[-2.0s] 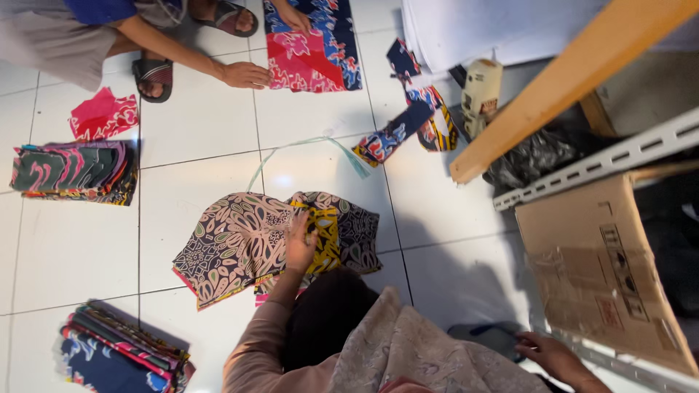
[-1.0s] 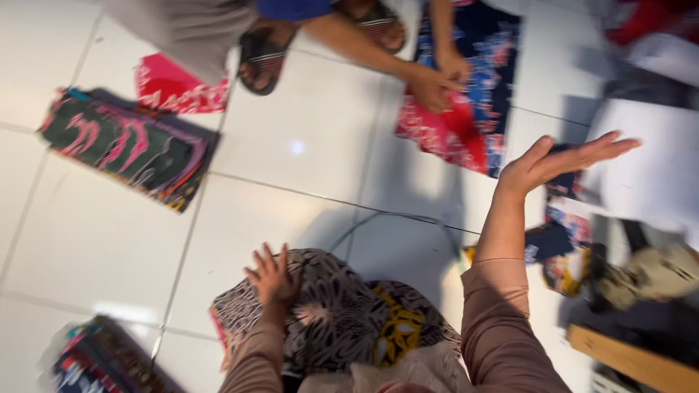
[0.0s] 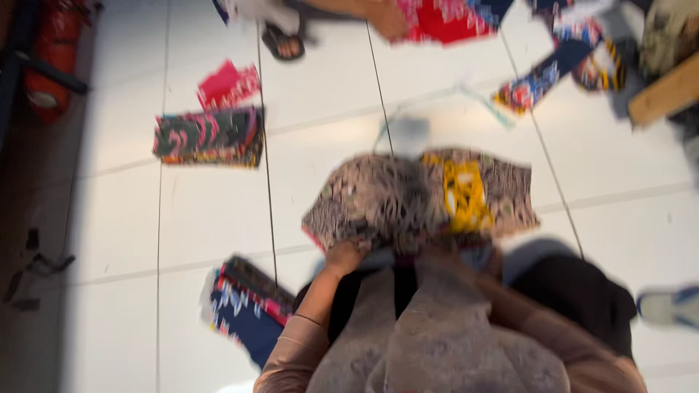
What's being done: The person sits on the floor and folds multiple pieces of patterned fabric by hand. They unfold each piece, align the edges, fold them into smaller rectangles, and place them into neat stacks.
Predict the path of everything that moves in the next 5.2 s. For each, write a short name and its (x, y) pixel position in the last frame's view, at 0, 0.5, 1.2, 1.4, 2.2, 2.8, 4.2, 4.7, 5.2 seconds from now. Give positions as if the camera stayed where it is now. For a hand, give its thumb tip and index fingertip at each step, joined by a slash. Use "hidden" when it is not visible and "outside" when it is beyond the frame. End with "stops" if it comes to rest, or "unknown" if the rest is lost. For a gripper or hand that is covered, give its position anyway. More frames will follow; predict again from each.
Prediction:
left hand: (371, 246)/(364, 239) (381, 283)/(373, 277) (383, 281)/(378, 276) (382, 279)/(377, 276) (375, 283)/(371, 280) (386, 286)/(376, 275) (349, 197)/(328, 180) (343, 205)/(323, 187) (341, 208)/(320, 193)
right hand: (430, 224)/(433, 207) (394, 294)/(393, 278) (407, 304)/(408, 291) (409, 310)/(408, 295) (411, 304)/(412, 292) (414, 303)/(415, 291) (488, 43)/(488, 44) (498, 59)/(496, 59) (424, 163)/(425, 151)

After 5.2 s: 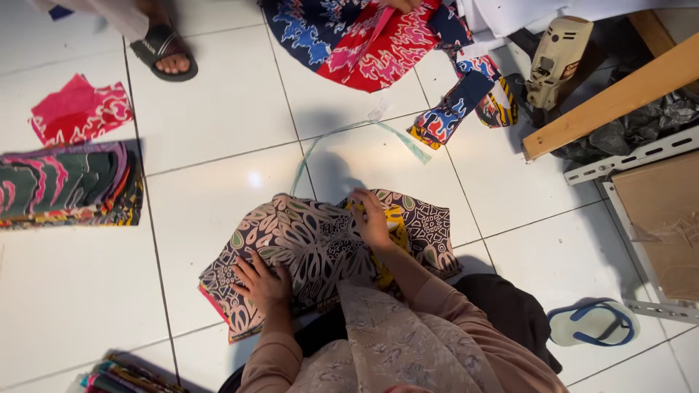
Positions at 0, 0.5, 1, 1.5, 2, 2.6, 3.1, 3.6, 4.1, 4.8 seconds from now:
large red and pink patterned fabric: (377, 52) (377, 52) (377, 52) (377, 52) (377, 52) (377, 52) (420, 132) hidden outside outside
left hand: (277, 262)/(250, 250) (277, 264)/(251, 253) (279, 262)/(252, 251) (279, 262)/(252, 250) (270, 261)/(245, 250) (274, 259)/(248, 249) (272, 264)/(244, 254) (283, 248)/(257, 235) (332, 286)/(335, 265) (370, 377)/(373, 350)
right hand: (352, 204)/(350, 191) (333, 269)/(318, 234) (355, 237)/(354, 213) (353, 236)/(354, 211) (348, 239)/(350, 214) (352, 234)/(353, 211) (395, 157)/(401, 149) (457, 260)/(448, 244) (410, 390)/(389, 370) (430, 290)/(421, 267)

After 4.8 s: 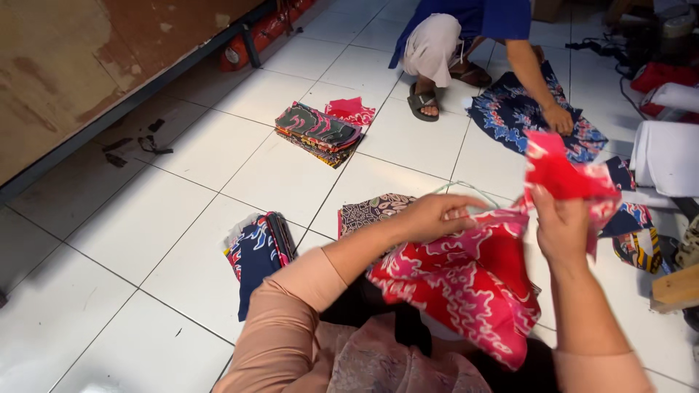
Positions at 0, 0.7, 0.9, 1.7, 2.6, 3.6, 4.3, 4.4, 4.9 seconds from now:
large red and pink patterned fabric: (475, 273) (448, 247) (432, 250) (486, 210) (488, 221) (467, 173) (479, 187) (483, 185) (485, 203)
left hand: (470, 224)/(482, 206) (455, 128)/(456, 113) (464, 128)/(470, 106) (490, 77)/(499, 64) (514, 103)/(518, 114) (456, 39)/(458, 54) (351, 66)/(353, 75) (349, 75)/(350, 84) (363, 88)/(361, 93)
right hand: (533, 188)/(533, 175) (463, 154)/(454, 149) (461, 141)/(449, 135) (525, 96)/(531, 83) (524, 145)/(537, 141) (487, 235)/(495, 231) (668, 198)/(675, 187) (680, 208)/(684, 195) (681, 195)/(693, 192)

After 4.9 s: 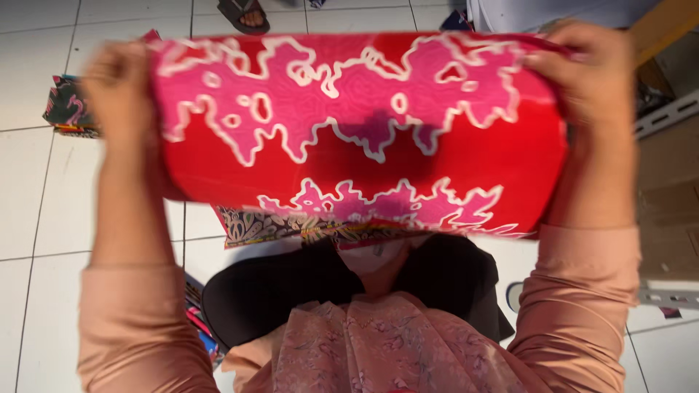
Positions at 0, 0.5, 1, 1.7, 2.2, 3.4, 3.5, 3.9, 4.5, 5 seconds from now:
large red and pink patterned fabric: (360, 142) (360, 97) (354, 175) (352, 220) (347, 226) (347, 226) (347, 226) (347, 206) (340, 206) (369, 200)
small pink patterned fabric piece: (147, 66) (147, 66) (147, 66) (147, 66) (147, 66) (151, 39) (205, 61) (371, 259) (359, 267) (460, 210)
left hand: (140, 43)/(143, 52) outside (224, 236)/(223, 238) (262, 167)/(260, 174) (231, 168)/(225, 169) (174, 224)/(155, 220) (179, 222)/(159, 217) (268, 233)/(249, 238) (262, 226)/(261, 222) (419, 214)/(414, 209)
right hand: (528, 67)/(537, 61) (541, 15)/(549, 12) (485, 231)/(482, 228) (418, 162)/(420, 152) (425, 145)/(437, 131) (248, 115)/(241, 105) (294, 157)/(285, 153) (414, 228)/(411, 221) (332, 249)/(339, 227) (492, 227)/(493, 228)

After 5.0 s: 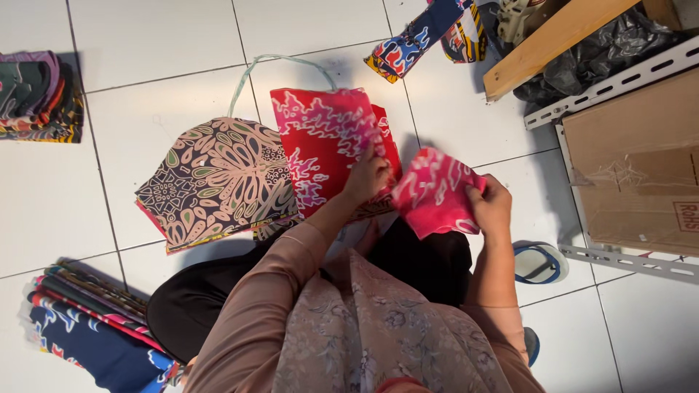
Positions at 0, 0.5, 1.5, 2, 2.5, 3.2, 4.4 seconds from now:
large red and pink patterned fabric: (333, 147) (339, 152) (361, 144) (361, 142) (341, 194) outside outside
small pink patterned fabric piece: (437, 194) (404, 94) hidden hidden hidden hidden hidden
left hand: (388, 171)/(383, 165) (305, 204)/(293, 200) (351, 192)/(346, 163) (358, 175)/(347, 173) (345, 234)/(341, 219) (66, 388)/outside (67, 378)/outside
right hand: (467, 186)/(468, 186) (385, 114)/(387, 108) (364, 145)/(356, 142) (391, 152)/(392, 136) (350, 185)/(339, 171) outside outside

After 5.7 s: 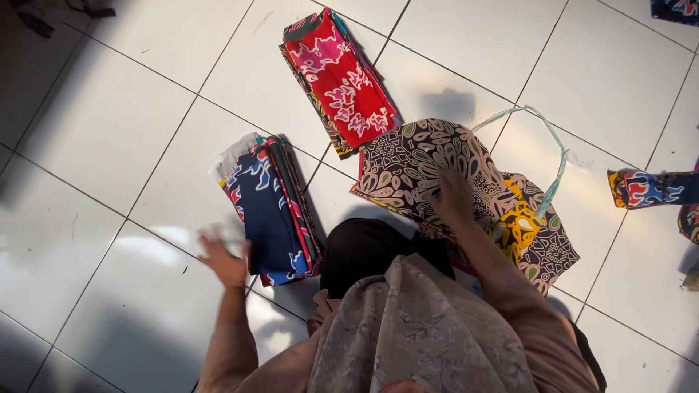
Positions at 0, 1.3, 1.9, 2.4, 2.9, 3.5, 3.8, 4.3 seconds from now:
large red and pink patterned fabric: (341, 85) (323, 97) (361, 136) hidden hidden hidden hidden hidden
stack of folded multicolored fabrics: (336, 90) (320, 103) (358, 138) (358, 138) (339, 102) (336, 86) (330, 74) (333, 70)
left hand: (251, 238)/(217, 222) (321, 133)/(323, 144) (437, 252)/(444, 203) (468, 265)/(504, 209) (368, 146)/(350, 131) (326, 61)/(307, 41) (315, 56)/(295, 37) (363, 147)/(344, 125)
right hand: (427, 196)/(438, 168) (441, 262)/(451, 231) (494, 250)/(486, 209) (630, 345)/(617, 263) (470, 220)/(499, 198) (347, 133)/(348, 107) (350, 131)/(349, 104) (497, 246)/(505, 232)

